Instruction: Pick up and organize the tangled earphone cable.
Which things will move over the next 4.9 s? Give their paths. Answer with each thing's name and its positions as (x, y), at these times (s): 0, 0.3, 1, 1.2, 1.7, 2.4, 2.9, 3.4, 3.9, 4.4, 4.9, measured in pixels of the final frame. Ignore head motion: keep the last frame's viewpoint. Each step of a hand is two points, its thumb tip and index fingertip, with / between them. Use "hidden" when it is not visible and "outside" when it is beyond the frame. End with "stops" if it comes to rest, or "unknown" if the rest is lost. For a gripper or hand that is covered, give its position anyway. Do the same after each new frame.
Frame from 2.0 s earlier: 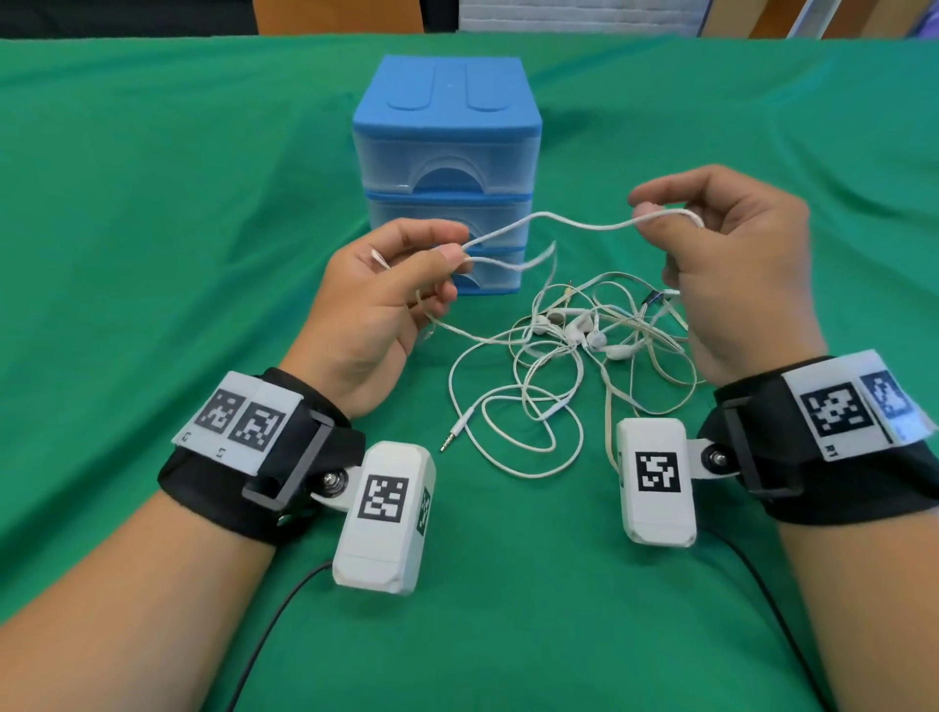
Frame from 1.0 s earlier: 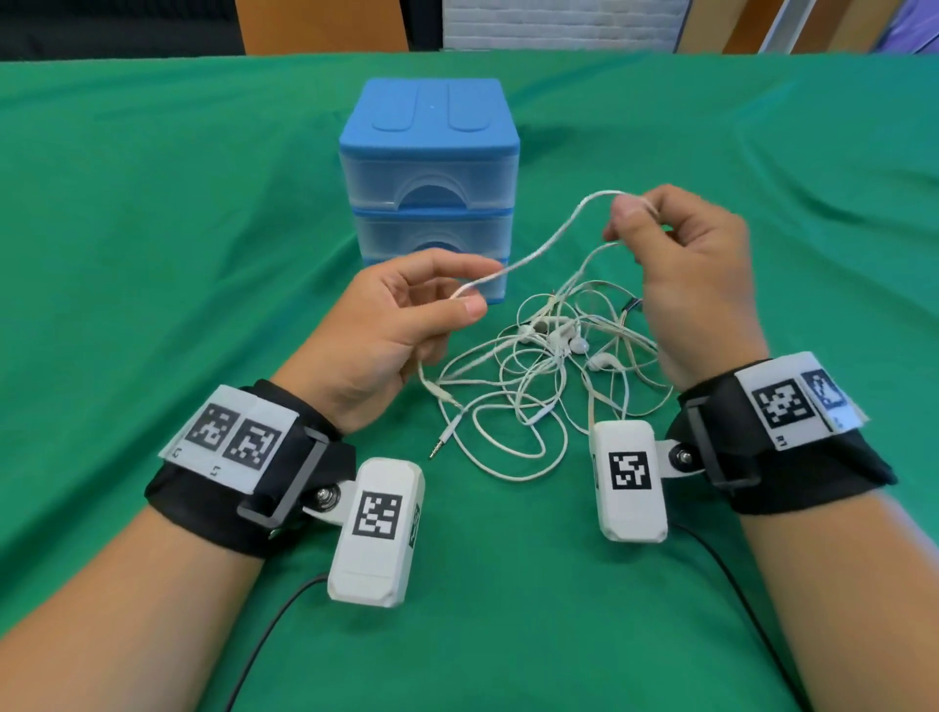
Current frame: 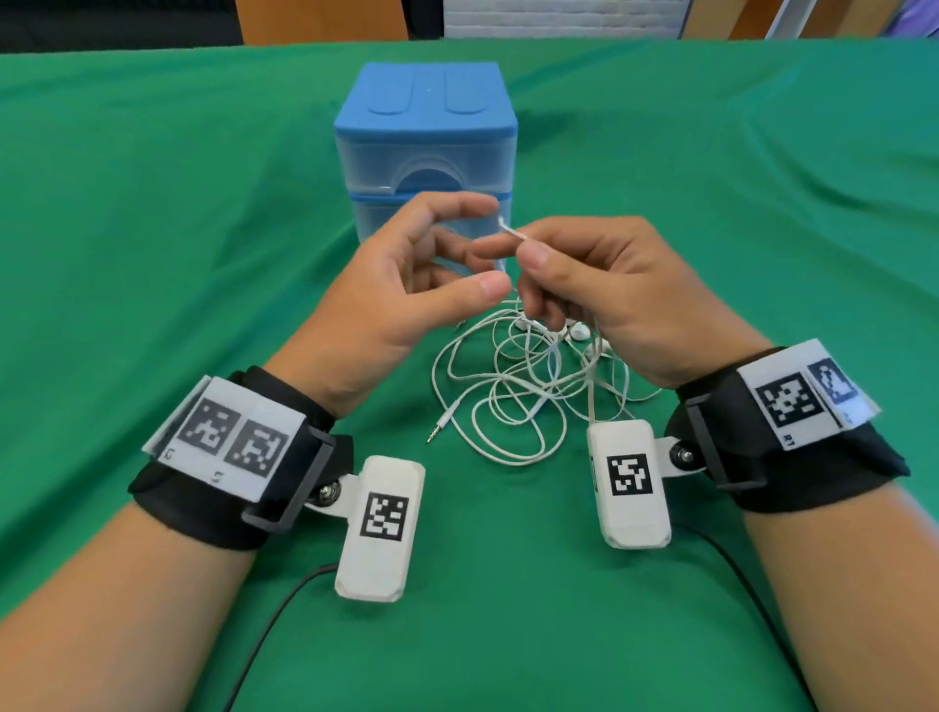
white earphones with round cable: (521, 335) (520, 339) (524, 314) (507, 335) (543, 291) (514, 323) (556, 281) (551, 267) (501, 322) (503, 349) (477, 318)
left hand: (497, 282)/(493, 220) (520, 313)/(511, 256) (444, 220)/(466, 246) (481, 243)/(489, 270) (392, 184)/(400, 225) (471, 230)/(479, 255) (447, 225)/(461, 247) (436, 223)/(449, 238) (486, 270)/(492, 266) (468, 311)/(469, 308) (429, 214)/(440, 213)
right hand: (527, 245)/(488, 251) (492, 225)/(462, 237) (653, 145)/(686, 155) (508, 227)/(511, 207) (773, 128)/(751, 145) (552, 217)/(544, 251) (735, 135)/(701, 145) (689, 172)/(672, 142) (532, 258)/(545, 286) (586, 248)/(589, 275) (647, 198)/(626, 192)

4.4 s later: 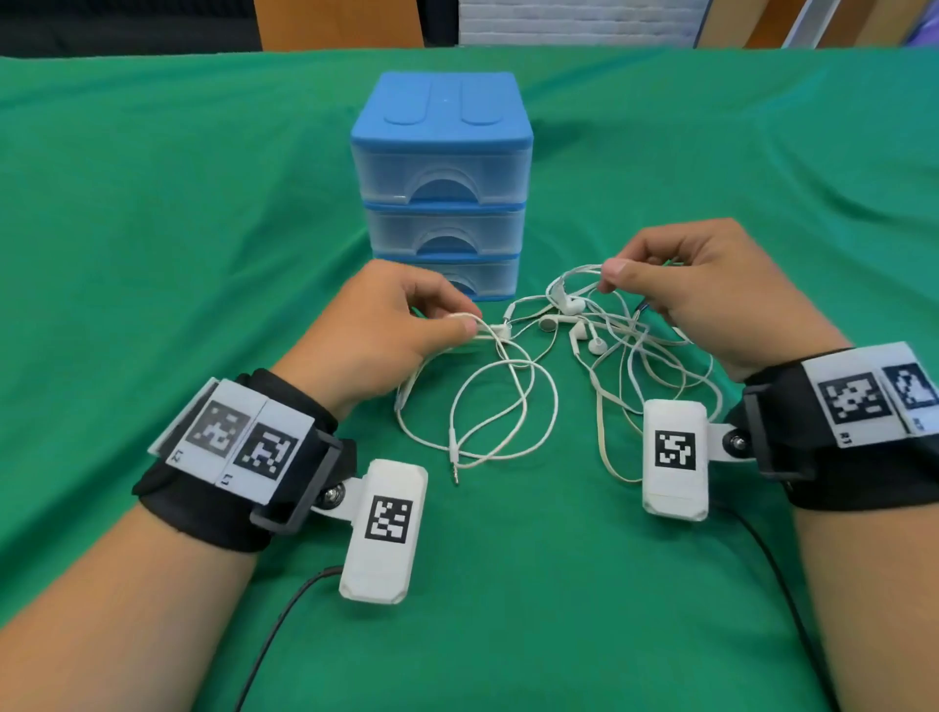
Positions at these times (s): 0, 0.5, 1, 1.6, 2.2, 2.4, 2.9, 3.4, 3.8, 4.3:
white earphones with round cable: (514, 360) (489, 329) (492, 337) (572, 270) (581, 275) (529, 311) (493, 327) (520, 293) (496, 273) (439, 309)
left hand: (479, 321)/(481, 318) (443, 225)/(454, 224) (476, 245)/(483, 227) (454, 219)/(462, 252) (443, 218)/(455, 242) (423, 207)/(438, 216) (377, 185)/(398, 187) (366, 187)/(386, 199) (326, 163)/(340, 164) (339, 172)/(345, 183)
right hand: (599, 261)/(602, 288) (663, 211)/(641, 205) (498, 253)/(494, 285) (756, 158)/(727, 182) (782, 174)/(758, 186) (632, 216)/(609, 240) (540, 295)/(523, 314) (604, 242)/(584, 251) (581, 258)/(562, 269) (493, 320)/(494, 358)

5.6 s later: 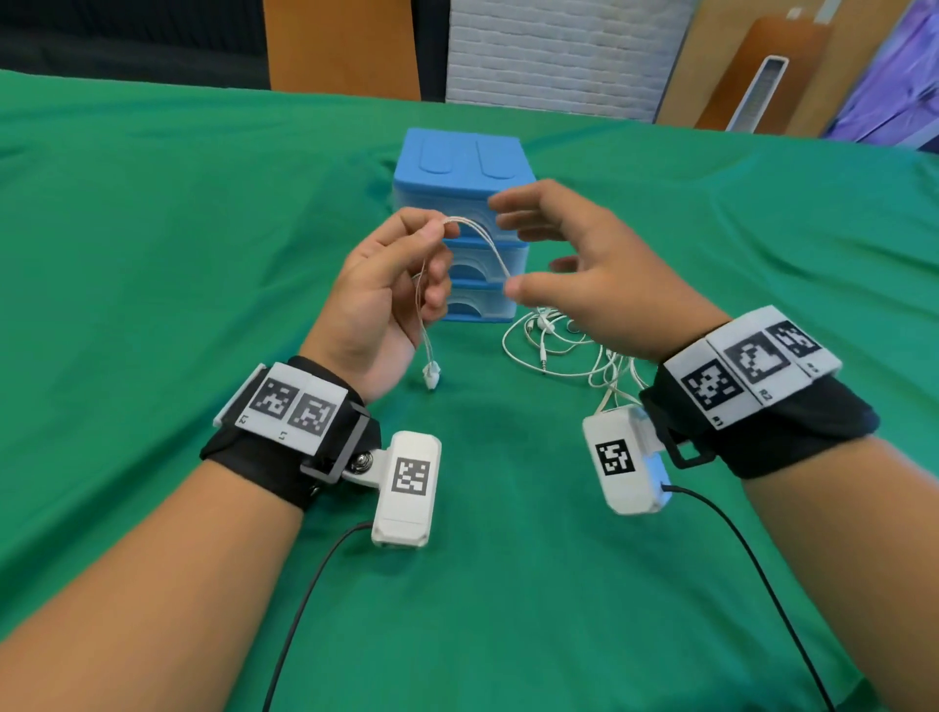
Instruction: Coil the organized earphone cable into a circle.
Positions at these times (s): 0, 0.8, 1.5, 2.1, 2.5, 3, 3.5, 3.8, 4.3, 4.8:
white earphones with round cable: (491, 264) (504, 238) (511, 267) (539, 206) (590, 136) (651, 59) (605, 82) (556, 140) (565, 155) (646, 97)
left hand: (439, 229)/(446, 233) (403, 219)/(444, 240) (491, 269)/(504, 288) (494, 240)/(488, 271) (530, 169)/(547, 208) (604, 70)/(598, 143) outside outside (599, 3)/outside outside/(679, 131)
right hand: (509, 287)/(496, 220) (572, 243)/(564, 269) (528, 255)/(528, 277) (639, 128)/(621, 151) (698, 60)/(669, 100) (745, 22)/(709, 70) (631, 172)/(625, 220) (587, 234)/(600, 280) (592, 224)/(605, 275) (684, 31)/(699, 103)

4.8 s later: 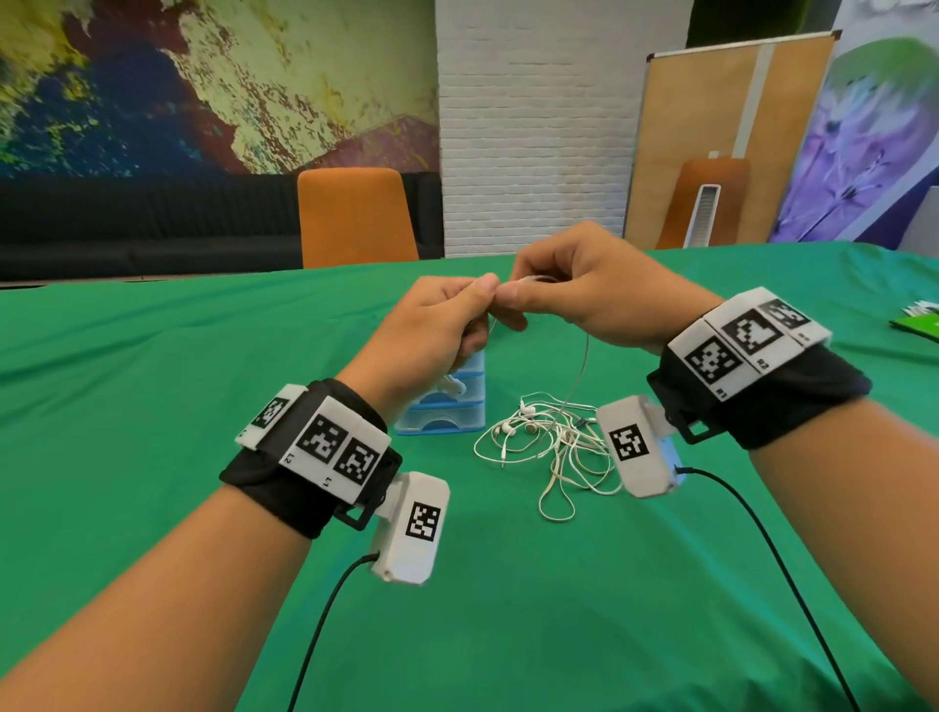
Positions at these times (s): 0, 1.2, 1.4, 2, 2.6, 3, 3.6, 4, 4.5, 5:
white earphones with round cable: (491, 316) (483, 303) (467, 308) (484, 285) (452, 283) (498, 273) (468, 285) (494, 271) (469, 275) (473, 344)
left hand: (491, 276)/(513, 328) (474, 260)/(511, 284) (477, 248)/(511, 251) (475, 277)/(496, 299) (454, 229)/(464, 208) (496, 263)/(501, 298) (464, 236)/(473, 218) (492, 262)/(499, 300) (461, 244)/(497, 247) (485, 288)/(485, 348)
right hand: (499, 290)/(520, 314) (511, 233)/(530, 264) (506, 258)/(515, 295) (501, 255)/(514, 287) (490, 312)/(503, 345) (519, 250)/(533, 280) (491, 320)/(501, 350) (501, 279)/(519, 305) (524, 292)/(526, 321) (483, 346)/(483, 361)

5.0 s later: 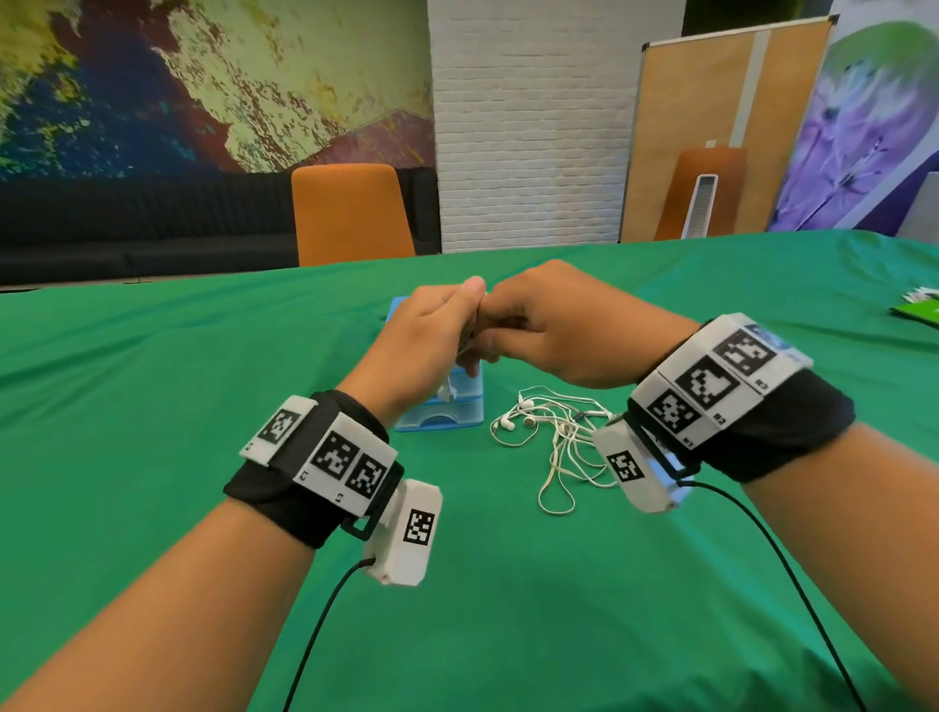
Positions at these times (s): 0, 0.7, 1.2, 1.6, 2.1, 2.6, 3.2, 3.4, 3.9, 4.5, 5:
white earphones with round cable: (467, 338) (462, 325) (471, 335) (489, 341) (491, 343) (482, 352) (462, 355) (458, 355) (453, 363) (440, 405) (429, 442)
left hand: (478, 281)/(479, 342) (468, 282)/(472, 332) (473, 299)/(487, 332) (481, 334)/(481, 318) (474, 333)/(485, 313) (460, 329)/(473, 319) (455, 330)/(469, 319) (458, 329)/(474, 319) (442, 338)/(458, 330) (442, 384)/(455, 377) (424, 420)/(428, 415)
right hand: (477, 339)/(477, 355) (484, 298)/(485, 305) (480, 319)/(471, 305) (503, 325)/(494, 320) (507, 326)/(502, 307) (491, 333)/(492, 342) (478, 361)/(471, 362) (471, 376)/(463, 373) (472, 389)/(453, 364) (463, 400)/(458, 391) (450, 424)/(445, 425)

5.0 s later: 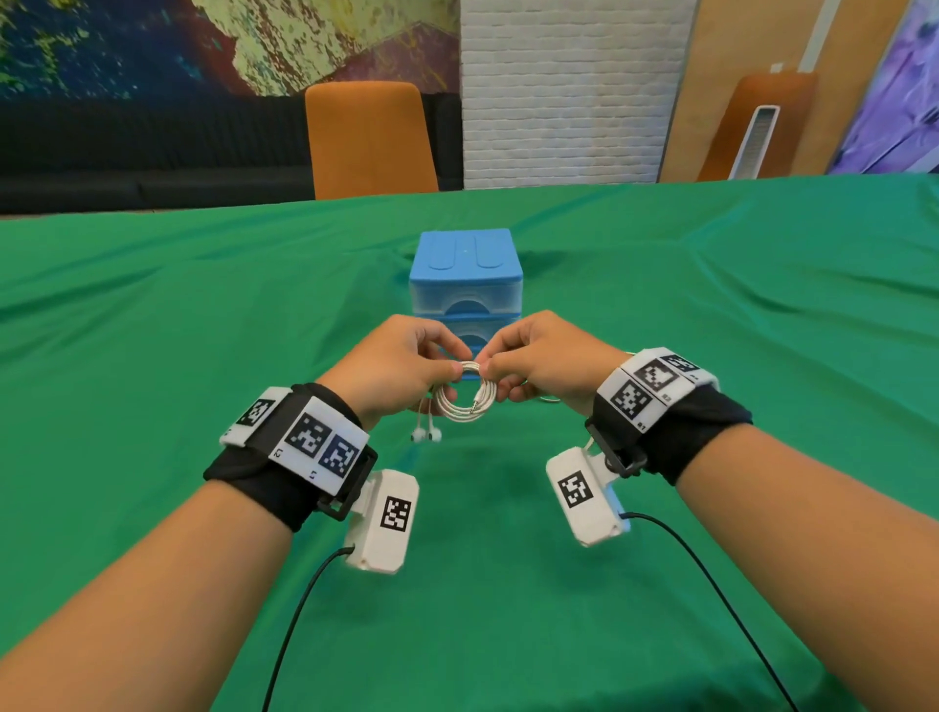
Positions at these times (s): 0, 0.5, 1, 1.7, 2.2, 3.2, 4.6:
white earphones with round cable: (464, 393) (449, 440) (446, 437) (472, 445) stops
cream earphones with flat cable: (629, 397) (629, 397) (629, 397) (629, 397) (656, 399) (780, 332) (932, 343)
left hand: (459, 370)/(464, 364) (446, 432)/(448, 413) (451, 426)/(444, 410) (481, 372)/(482, 374) (597, 492)/(598, 463) (604, 216)/(610, 278) (693, 168)/(708, 224)
right hand: (488, 375)/(482, 376) (477, 423)/(474, 425) (478, 416)/(477, 416) (521, 398)/(515, 393) (628, 461)/(642, 443) (761, 285)/(758, 295) (695, 135)/(708, 150)

